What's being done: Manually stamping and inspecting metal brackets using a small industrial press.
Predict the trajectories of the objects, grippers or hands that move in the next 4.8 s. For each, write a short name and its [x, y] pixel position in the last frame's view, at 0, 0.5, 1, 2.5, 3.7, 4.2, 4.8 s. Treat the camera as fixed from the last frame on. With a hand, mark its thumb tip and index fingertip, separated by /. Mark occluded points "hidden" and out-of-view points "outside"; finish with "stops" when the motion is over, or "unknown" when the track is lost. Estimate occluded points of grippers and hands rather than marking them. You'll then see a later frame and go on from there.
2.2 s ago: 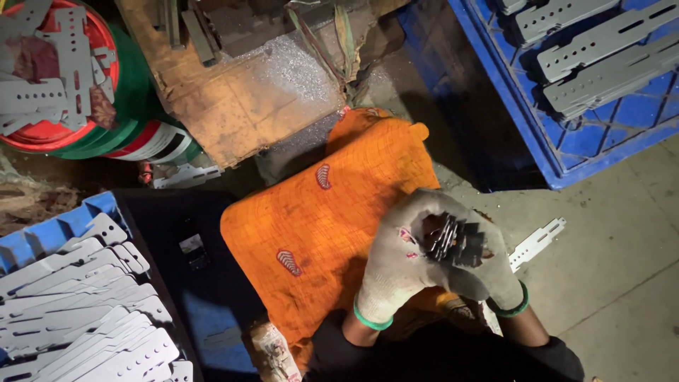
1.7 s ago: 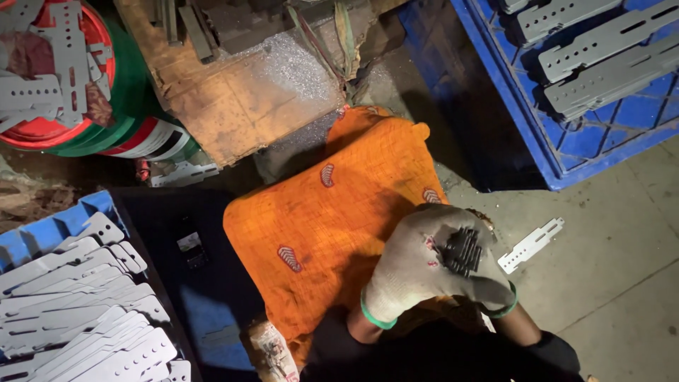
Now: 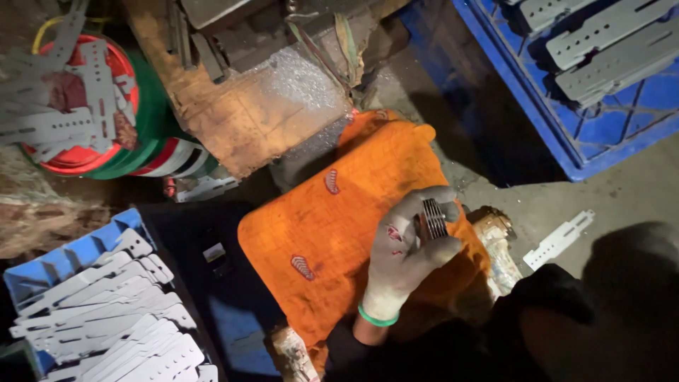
stack of gray metal brackets: [433, 220] [417, 219] [415, 213] [454, 242] [360, 288] [359, 248] [359, 214]
left hand: [460, 245]/[453, 197] [447, 242]/[437, 197] [448, 243]/[434, 189] [472, 270]/[446, 216] [336, 117]/[341, 103] unknown

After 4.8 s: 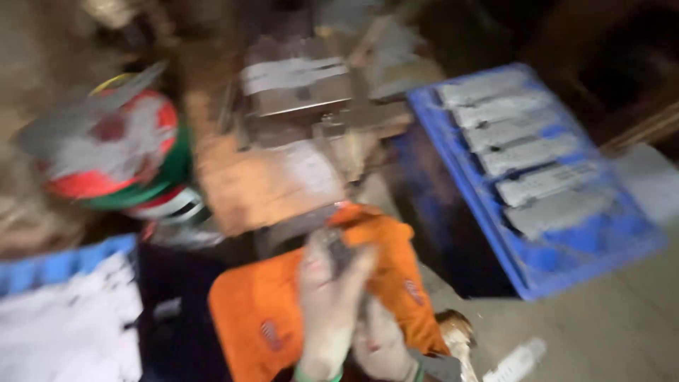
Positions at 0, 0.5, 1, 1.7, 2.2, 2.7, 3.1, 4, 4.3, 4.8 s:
stack of gray metal brackets: [345, 265] [348, 162] [338, 138] [337, 141] [341, 137] [342, 144] [339, 141] [338, 149] stops
stack of gray metal brackets: [437, 367] [437, 367] [437, 367] [437, 367] [437, 367] [399, 303] [415, 326] [409, 327] stops
metal press lever with black grip: [392, 34] [392, 34] [392, 34] [392, 34] [392, 34] [392, 34] [392, 34] [389, 39] [398, 45] [415, 93]
left hand: [359, 252]/[340, 237] [339, 160]/[307, 120] [317, 121]/[334, 92] [318, 119]/[334, 94] [315, 122]/[338, 92] [314, 120]/[336, 95] [317, 123]/[335, 95] [320, 130]/[331, 106] [318, 128]/[331, 101] [321, 125]/[333, 98]
right hand: [365, 329]/[370, 300] [355, 187]/[335, 195] [341, 158]/[329, 163] [345, 162]/[332, 168] [368, 256]/[365, 241] [379, 316]/[381, 297] [403, 329]/[390, 302] [385, 40]/[389, 15] [410, 51]/[425, 44] [407, 102]/[424, 95]

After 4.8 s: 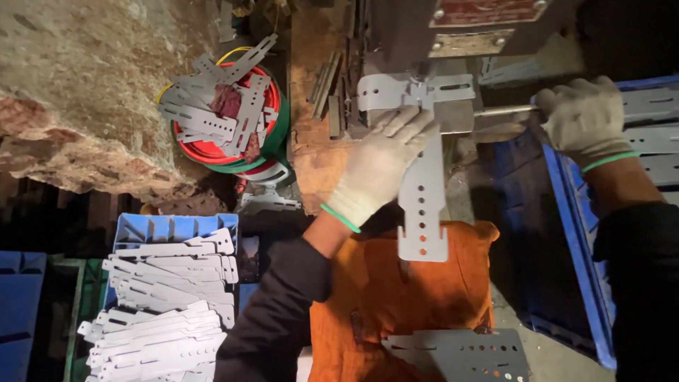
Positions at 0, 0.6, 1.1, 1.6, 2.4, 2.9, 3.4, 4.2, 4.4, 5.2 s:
stack of gray metal brackets: [422, 180] [422, 184] [428, 184] [433, 183] [432, 180] [432, 179] [433, 180] [458, 287] [467, 319] [512, 321]
metal press lever with black grip: [536, 108] [522, 123] [500, 138] [488, 145] [543, 106] [537, 87] [557, 52] stops
left hand: [412, 153]/[433, 125] [415, 151]/[433, 124] [420, 152]/[434, 121] [423, 152]/[436, 119] [413, 154]/[434, 122] [413, 156]/[433, 126] [415, 162]/[432, 135] [444, 267]/[448, 235] [461, 340]/[521, 290] [531, 372]/[559, 306]
right hand: [521, 118]/[548, 112] [508, 128]/[539, 128] [487, 137]/[506, 146] [474, 143]/[495, 153] [533, 114]/[553, 113] [525, 103]/[549, 93] [510, 131]/[525, 122] [463, 319]/[452, 304] [465, 345]/[454, 317] [470, 343]/[478, 321]

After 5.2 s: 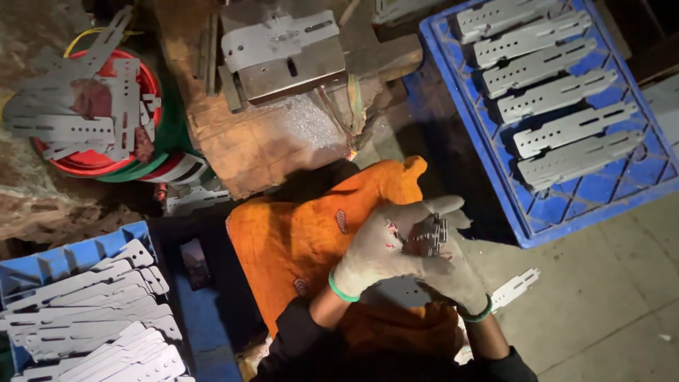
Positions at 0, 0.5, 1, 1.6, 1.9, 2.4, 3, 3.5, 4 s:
stack of gray metal brackets: [433, 238] [435, 251] [437, 242] [433, 236] [431, 249] [449, 261] [592, 167] [578, 169] [573, 163]
stack of gray metal brackets: [401, 292] [401, 292] [401, 292] [401, 292] [401, 292] [401, 292] [384, 307] [375, 313] [379, 313]
left hand: [443, 276]/[459, 210] [456, 283]/[450, 242] [475, 284]/[468, 205] [411, 216]/[420, 220] [424, 233]/[429, 241] [410, 239]/[432, 250] [339, 323]/[332, 279] [329, 335]/[321, 291] [334, 333]/[327, 290]
right hand: [410, 270]/[412, 248] [414, 264]/[412, 234] [413, 265]/[419, 238] [443, 298]/[430, 269] [426, 301]/[408, 280] [439, 302]/[430, 291] [539, 182]/[543, 190] [537, 175]/[532, 176] [536, 171]/[529, 170]

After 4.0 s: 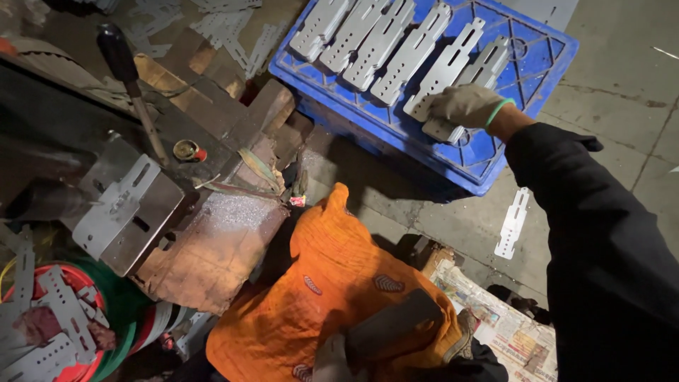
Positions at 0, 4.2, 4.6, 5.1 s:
stack of gray metal brackets: [469, 88] [469, 92] [444, 124] [444, 124]
stack of gray metal brackets: [390, 325] [395, 309] [386, 325] [351, 344]
left hand: [363, 366]/[340, 328] [356, 310]/[353, 303] [355, 288]/[352, 282] [320, 365]/[317, 358]
right hand: [444, 115]/[439, 117] [474, 68]/[474, 67] [501, 94]/[485, 73] [415, 295]/[397, 275]

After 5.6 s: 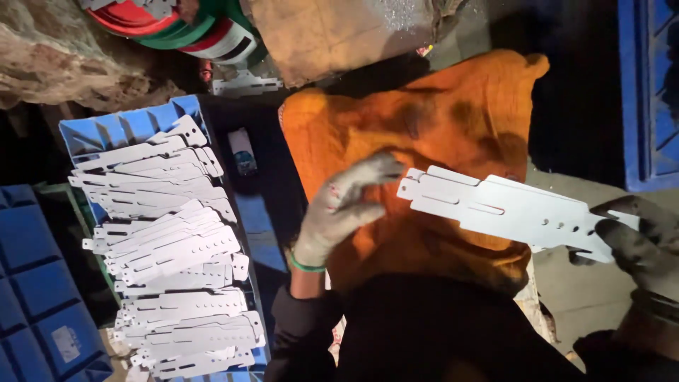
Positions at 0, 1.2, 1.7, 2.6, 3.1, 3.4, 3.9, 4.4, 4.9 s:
stack of gray metal brackets: [515, 212] [421, 181] [401, 189] outside outside outside outside outside outside
left hand: [390, 204]/[392, 157] [400, 204]/[393, 134] [384, 190]/[364, 131] outside outside outside outside outside outside
right hand: [586, 219]/[573, 212] [454, 221]/[461, 177] [429, 219]/[429, 196] [397, 45]/[364, 55] outside outside outside outside outside

